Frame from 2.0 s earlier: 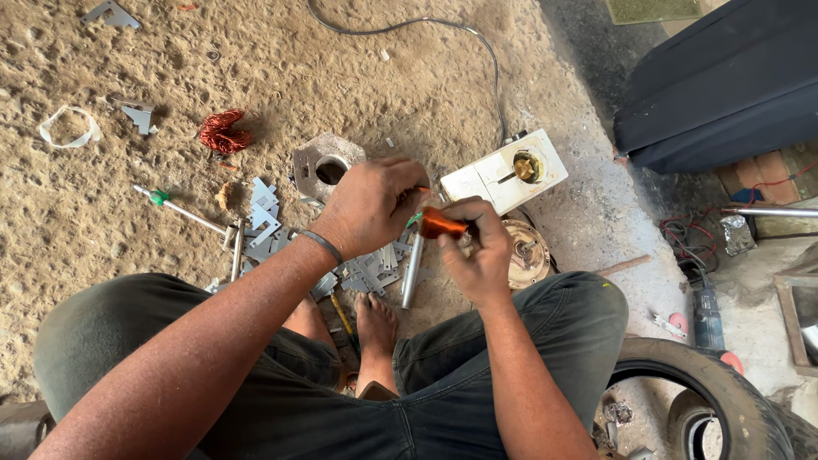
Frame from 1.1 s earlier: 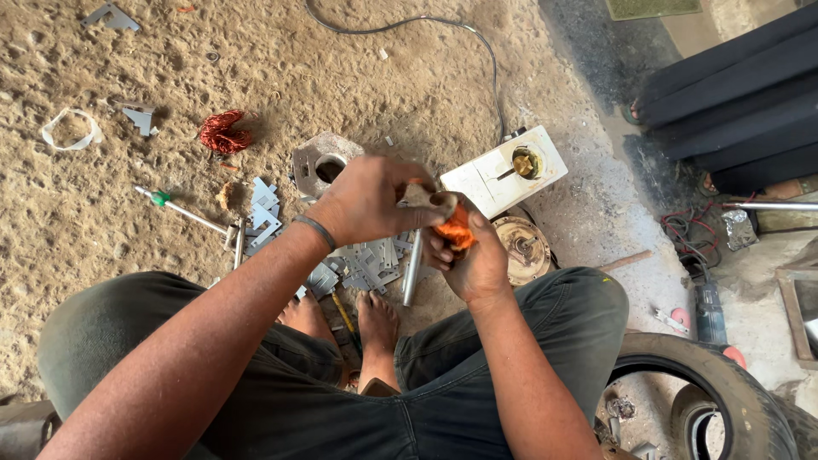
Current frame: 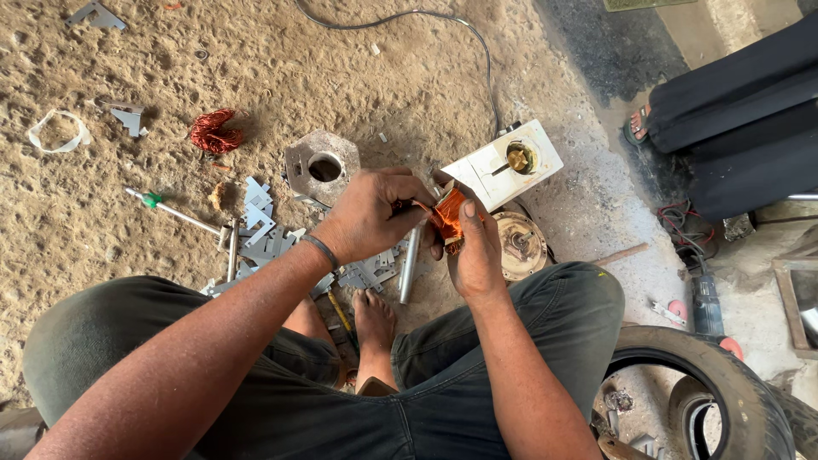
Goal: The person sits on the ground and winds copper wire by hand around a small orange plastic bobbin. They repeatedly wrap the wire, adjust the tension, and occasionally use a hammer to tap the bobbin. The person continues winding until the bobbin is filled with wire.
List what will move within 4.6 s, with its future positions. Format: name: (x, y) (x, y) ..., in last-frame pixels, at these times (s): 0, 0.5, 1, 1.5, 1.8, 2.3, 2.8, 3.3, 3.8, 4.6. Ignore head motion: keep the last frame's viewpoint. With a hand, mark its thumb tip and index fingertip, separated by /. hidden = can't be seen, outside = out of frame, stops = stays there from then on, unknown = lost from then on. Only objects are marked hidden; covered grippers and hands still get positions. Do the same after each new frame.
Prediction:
small bobbin wound with orange copper wire: (450, 213) (443, 213) (456, 209) (444, 204) (423, 205) (407, 263) (428, 262) (433, 273) (435, 211) (429, 246)
crumpled hank of copper wire: (419, 208) (404, 206) (387, 204) (370, 201) (387, 205) (415, 210) (441, 214) (418, 222) (473, 265) (443, 192)
left hand: (422, 214)/(429, 205) (422, 209)/(423, 196) (431, 224)/(407, 205) (386, 162)/(391, 169) (390, 124)/(387, 149) (447, 192)/(414, 206) (403, 224)/(431, 181) (408, 220)/(405, 219) (422, 194)/(422, 203) (416, 219)/(433, 207)
right hand: (473, 204)/(440, 180) (464, 206)/(441, 177) (487, 194)/(455, 189) (474, 202)/(450, 184) (451, 215)/(437, 184) (409, 228)/(403, 204) (426, 218)/(416, 221) (419, 235)/(423, 204) (453, 225)/(465, 195) (440, 216)/(428, 206)

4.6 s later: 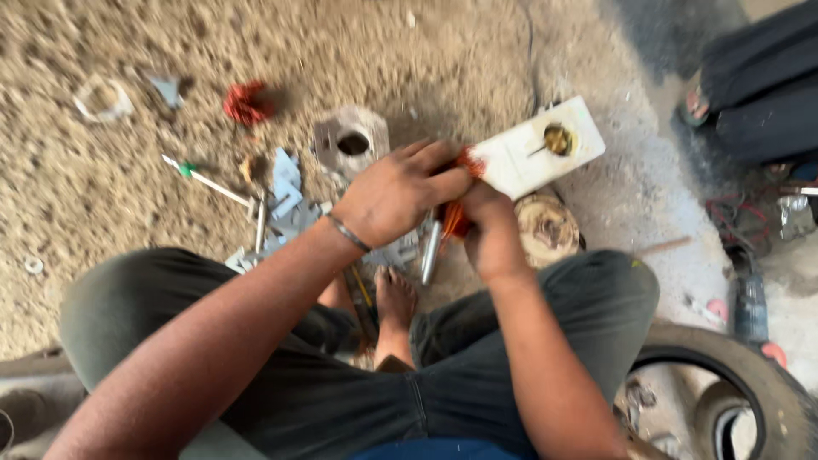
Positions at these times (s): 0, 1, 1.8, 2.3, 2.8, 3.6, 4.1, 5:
small bobbin wound with orange copper wire: (452, 217) (452, 201) (447, 179) (450, 178) (453, 181) (454, 202) (431, 196) (434, 178)
crumpled hank of copper wire: (470, 166) (502, 182) (491, 199) (494, 208) (504, 201) (454, 257) (451, 253) (467, 219)
left hand: (441, 191)/(458, 178) (451, 215)/(457, 182) (451, 199)/(460, 147) (458, 195)/(472, 156) (462, 197)/(475, 169) (441, 216)/(474, 198) (544, 235)/(549, 184) (442, 173)/(417, 169)
right hand: (465, 191)/(454, 180) (488, 184)/(492, 172) (510, 189)/(516, 188) (467, 196)/(466, 194) (497, 182)/(492, 181) (433, 213)/(432, 207) (443, 209)/(437, 202) (458, 200)/(458, 195)

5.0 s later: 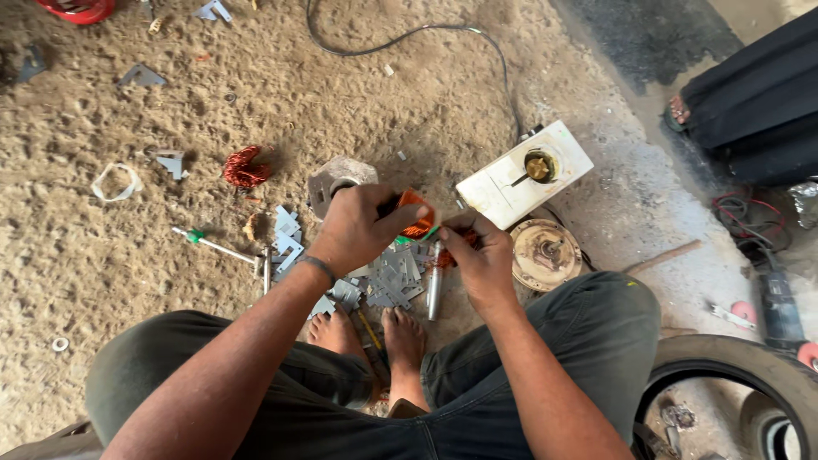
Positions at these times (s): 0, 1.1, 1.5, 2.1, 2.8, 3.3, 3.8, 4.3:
small bobbin wound with orange copper wire: (414, 215) (422, 209) (424, 212) (422, 201) (408, 215) (415, 223) (421, 236) (425, 238)
crumpled hank of copper wire: (454, 249) (455, 249) (455, 245) (444, 233) (453, 239) (446, 230) (456, 241) hidden
left hand: (420, 210)/(398, 208) (426, 214)/(409, 199) (427, 220)/(408, 202) (423, 214)/(407, 188) (419, 244)/(432, 196) (410, 239)/(451, 176) (414, 247)/(452, 187) (423, 232)/(460, 180)
right hand: (442, 232)/(442, 227) (454, 225)/(454, 222) (466, 227)/(466, 222) (463, 223)/(465, 216) (449, 236)/(452, 233) (472, 222)/(476, 212) (450, 239)/(458, 236) (439, 232)/(443, 235)

